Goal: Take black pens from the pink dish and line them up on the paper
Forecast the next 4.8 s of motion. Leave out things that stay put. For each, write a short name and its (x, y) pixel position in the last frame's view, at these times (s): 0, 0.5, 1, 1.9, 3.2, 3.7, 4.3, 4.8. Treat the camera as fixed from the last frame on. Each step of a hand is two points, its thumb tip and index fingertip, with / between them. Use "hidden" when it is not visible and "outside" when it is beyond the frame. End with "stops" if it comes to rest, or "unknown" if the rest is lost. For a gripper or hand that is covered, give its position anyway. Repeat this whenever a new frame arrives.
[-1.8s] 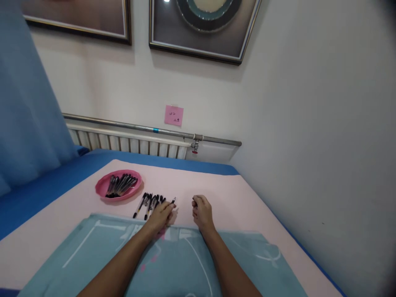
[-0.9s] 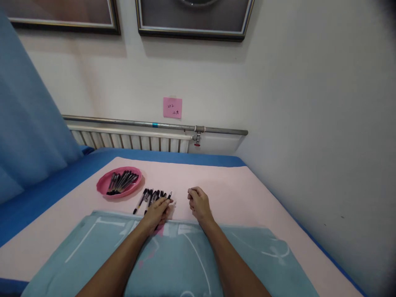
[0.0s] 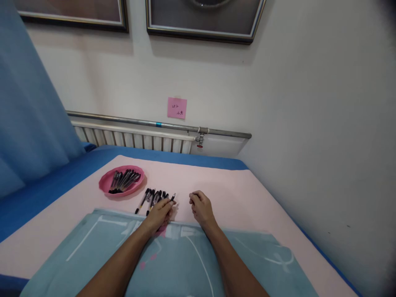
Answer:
black pen (clear barrel): (170, 201) (170, 202) (171, 202) (175, 192) (175, 197) (175, 198) (175, 199) (177, 200)
left hand: (175, 202)/(176, 204) (175, 201)/(176, 203) (175, 202)/(177, 203) (178, 188)/(179, 195) (178, 187)/(178, 197) (178, 187)/(180, 196) (179, 188)/(180, 196) (182, 190)/(183, 199)

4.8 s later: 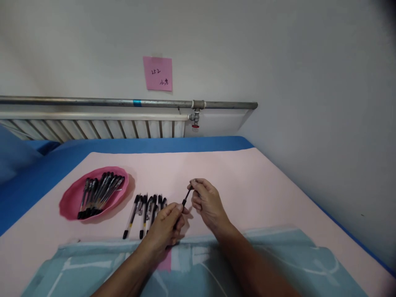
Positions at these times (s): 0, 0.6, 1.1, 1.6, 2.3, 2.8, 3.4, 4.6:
black pen (clear barrel): (179, 214) (172, 210) (173, 212) (175, 202) (171, 201) (169, 201) (167, 215) (167, 215)
thin ink refill: (187, 195) (195, 198) (180, 216) (179, 206) (180, 203) (181, 203) (171, 216) (168, 212)
pen cap: hidden (203, 185) (186, 191) (183, 194) (185, 188) (186, 189) (178, 203) (179, 223)
left hand: (184, 202)/(187, 212) (176, 197)/(178, 199) (176, 198)/(176, 201) (180, 218)/(182, 222) (178, 218)/(181, 221) (178, 214)/(181, 215) (157, 203)/(161, 202) (170, 220)/(173, 226)
right hand: (192, 181)/(193, 184) (201, 177)/(204, 179) (178, 192)/(179, 193) (176, 195)/(176, 196) (180, 188)/(179, 189) (182, 191)/(181, 191) (173, 205)/(172, 206) (180, 229)/(178, 232)

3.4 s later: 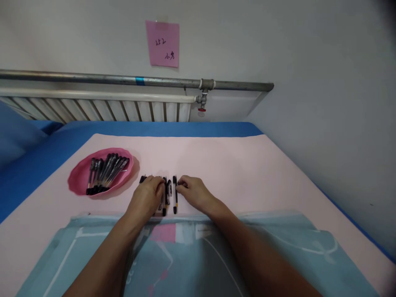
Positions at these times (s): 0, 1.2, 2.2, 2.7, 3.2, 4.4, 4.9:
pen cap: (183, 184) (184, 203) (179, 196) (174, 199) stops
left hand: (162, 184)/(165, 183) (175, 200)/(178, 206) (167, 192)/(170, 192) (156, 181)/(159, 181) (116, 171)/(113, 169) (117, 170)/(113, 172) (118, 169)/(115, 170)
right hand: (178, 187)/(176, 187) (184, 208)/(183, 211) (182, 197)/(179, 196) (181, 190)/(179, 192) (184, 187)/(181, 189) (186, 207)/(182, 208) (181, 210)/(178, 212)

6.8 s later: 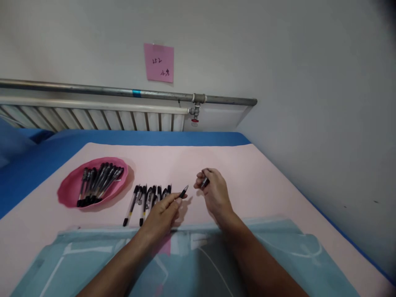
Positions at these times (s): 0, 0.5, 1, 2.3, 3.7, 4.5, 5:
black pen (clear barrel): (178, 198) (173, 199) (174, 198) (173, 197) (174, 200) (177, 202) (176, 206)
thin ink refill: hidden hidden hidden hidden (183, 181) (189, 204) (185, 203)
pen cap: (206, 181) (192, 187) (191, 187) hidden hidden (194, 187) (190, 190)
left hand: (183, 199)/(186, 196) (180, 195)/(182, 200) (179, 193)/(182, 200) (179, 193)/(180, 200) (177, 195)/(181, 202) (185, 187)/(184, 191) (172, 189)/(171, 189)
right hand: (203, 171)/(201, 174) (181, 185)/(182, 189) (180, 184)/(181, 187) (179, 185)/(180, 186) (180, 184)/(183, 186) (187, 189)/(186, 191) (183, 191)/(182, 193)

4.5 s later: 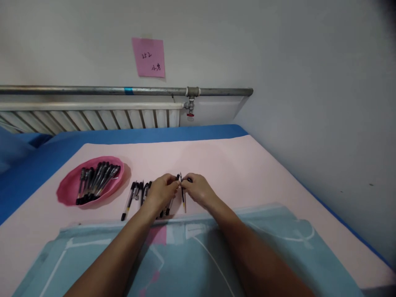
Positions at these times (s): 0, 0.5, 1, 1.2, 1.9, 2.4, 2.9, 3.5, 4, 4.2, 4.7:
thin ink refill: (184, 196) (181, 196) (176, 198) (174, 197) stops
pen cap: (189, 180) (185, 183) (179, 186) (178, 186) (180, 184) (180, 199) (182, 193) (173, 195) stops
left hand: (179, 181)/(179, 184) (167, 183)/(166, 183) (157, 182)/(157, 185) (157, 182)/(157, 185) (156, 183)/(157, 186) (155, 185)/(156, 187) (155, 186)/(155, 190) (144, 179)/(145, 181) (111, 177)/(106, 176) (112, 176)/(107, 176) (146, 172)/(149, 172)
right hand: (182, 182)/(181, 185) (179, 185)/(179, 187) (177, 188)/(175, 189) (175, 189)/(173, 189) (177, 186)/(174, 187) (180, 204)/(181, 207) (178, 196)/(178, 197) (180, 193)/(176, 193) (180, 189)/(177, 191) (180, 189)/(177, 191) (177, 175)/(175, 180)

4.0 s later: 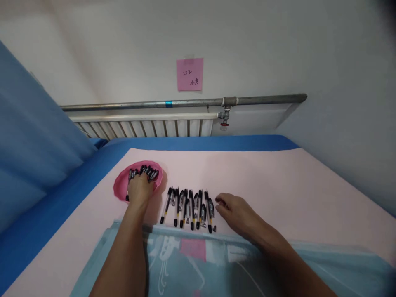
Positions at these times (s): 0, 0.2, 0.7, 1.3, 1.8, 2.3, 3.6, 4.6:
black pen (clear barrel): hidden hidden (189, 179) (214, 201) (212, 203) (211, 201) stops
pen cap: hidden hidden (195, 170) (223, 191) (233, 187) (234, 194) stops
left hand: (152, 181)/(148, 179) (154, 180)/(149, 180) (187, 181)/(188, 181) (218, 201)/(222, 201) (215, 203)/(219, 198) (215, 202)/(217, 202) unknown
right hand: (219, 204)/(215, 205) (219, 203)/(215, 205) (219, 189)/(215, 193) (220, 188)/(219, 196) (232, 182)/(226, 186) (219, 188)/(223, 195) (218, 190)/(220, 190) (218, 190)/(218, 191)

